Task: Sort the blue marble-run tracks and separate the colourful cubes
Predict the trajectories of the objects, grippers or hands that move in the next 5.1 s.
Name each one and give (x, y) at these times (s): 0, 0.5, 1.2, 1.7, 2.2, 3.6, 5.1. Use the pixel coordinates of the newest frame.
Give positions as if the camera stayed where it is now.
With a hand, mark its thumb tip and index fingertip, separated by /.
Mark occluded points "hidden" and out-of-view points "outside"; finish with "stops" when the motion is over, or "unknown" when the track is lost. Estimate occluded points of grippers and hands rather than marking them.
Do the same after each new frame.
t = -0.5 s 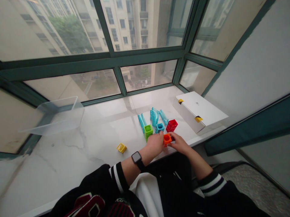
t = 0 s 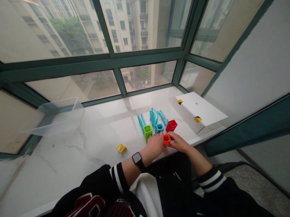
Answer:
yellow marble-run cube: (121, 149) (121, 149) (121, 149) (122, 149) (122, 153) (124, 154) (159, 140)
left hand: (165, 145)/(163, 137) (166, 145)/(163, 132) (118, 148)/(116, 142) (123, 154)/(119, 148) (122, 157)/(120, 151) (121, 155)/(126, 151) (153, 155)/(148, 144)
right hand: (166, 145)/(166, 140) (166, 145)/(164, 138) (182, 140)/(176, 133) (152, 141)/(143, 140) (133, 157)/(123, 154) (128, 157)/(125, 148) (162, 144)/(158, 133)

